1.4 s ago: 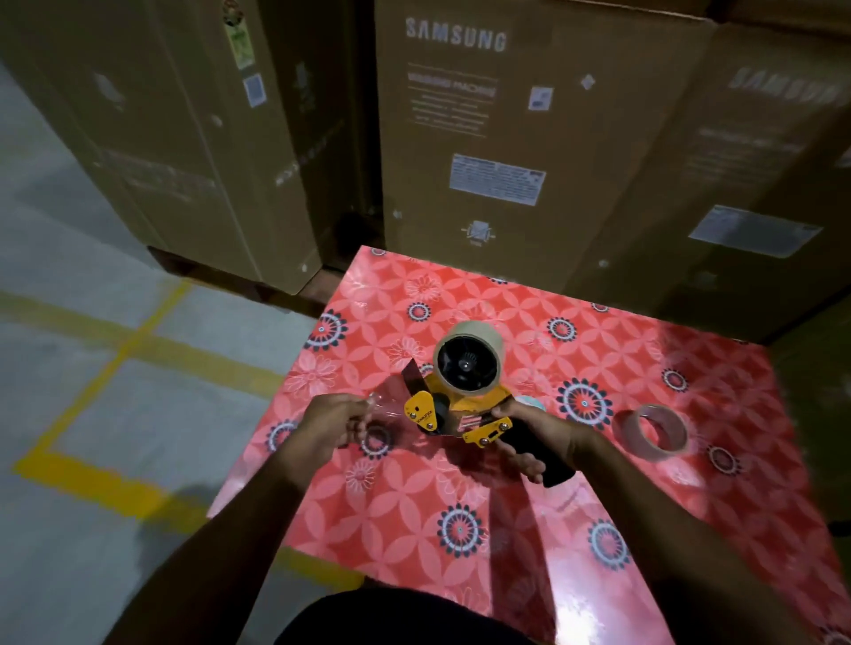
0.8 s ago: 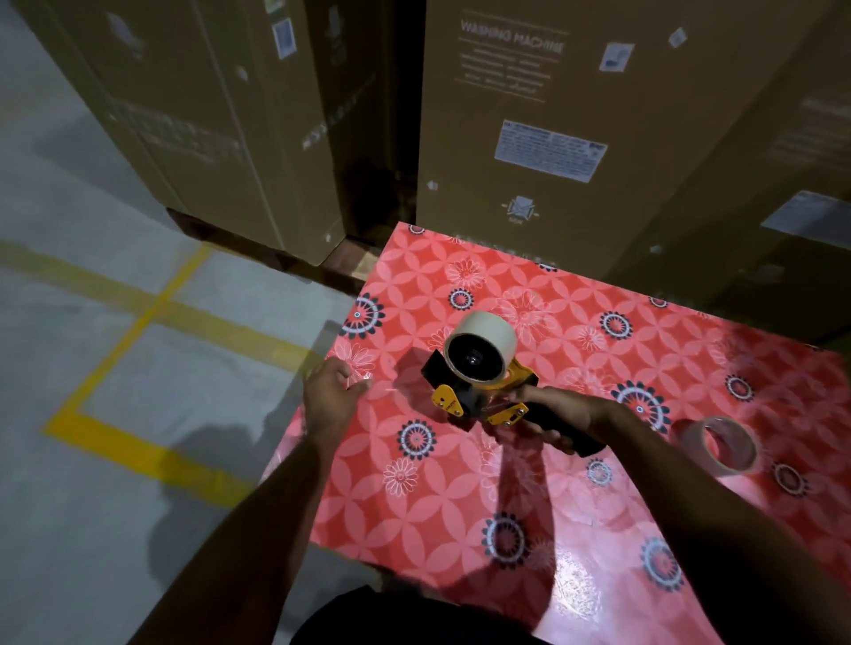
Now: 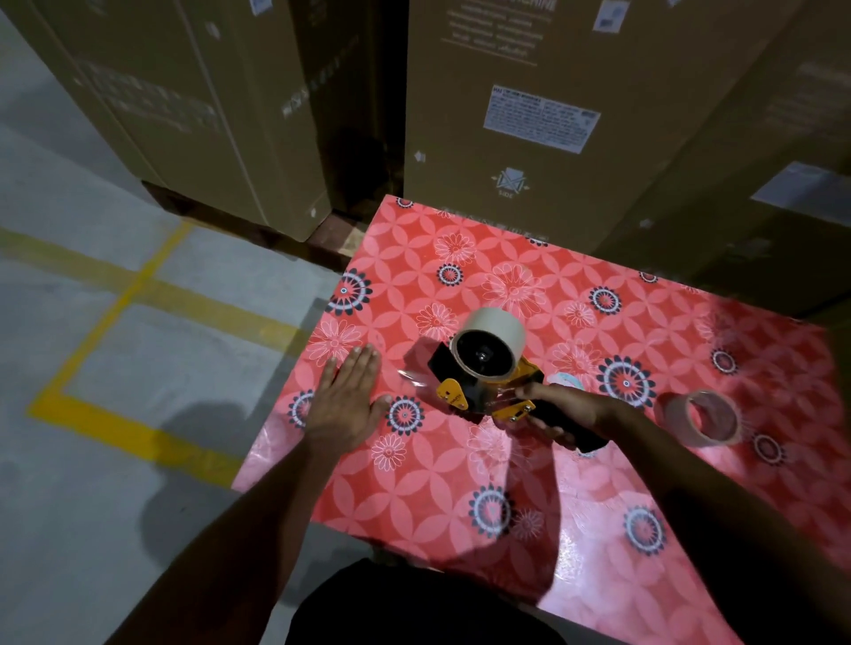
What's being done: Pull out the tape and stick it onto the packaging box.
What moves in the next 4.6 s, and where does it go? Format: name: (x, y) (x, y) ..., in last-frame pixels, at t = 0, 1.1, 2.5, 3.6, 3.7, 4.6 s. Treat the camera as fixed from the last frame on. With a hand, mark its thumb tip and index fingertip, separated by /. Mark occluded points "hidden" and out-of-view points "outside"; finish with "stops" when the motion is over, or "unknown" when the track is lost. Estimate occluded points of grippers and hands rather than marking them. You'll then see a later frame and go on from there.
yellow and black tape dispenser with tape roll: (492, 384) (585, 414) (575, 424) (619, 400) (615, 399) (589, 395)
left hand: (389, 391)/(374, 352) (503, 451)/(481, 393) (455, 447)/(431, 384) (466, 455)/(433, 381) stops
right hand: (513, 391)/(543, 424) (611, 422)/(641, 463) (597, 469)/(616, 413) (623, 406)/(590, 428) (618, 403)/(586, 427) (580, 434)/(583, 439)

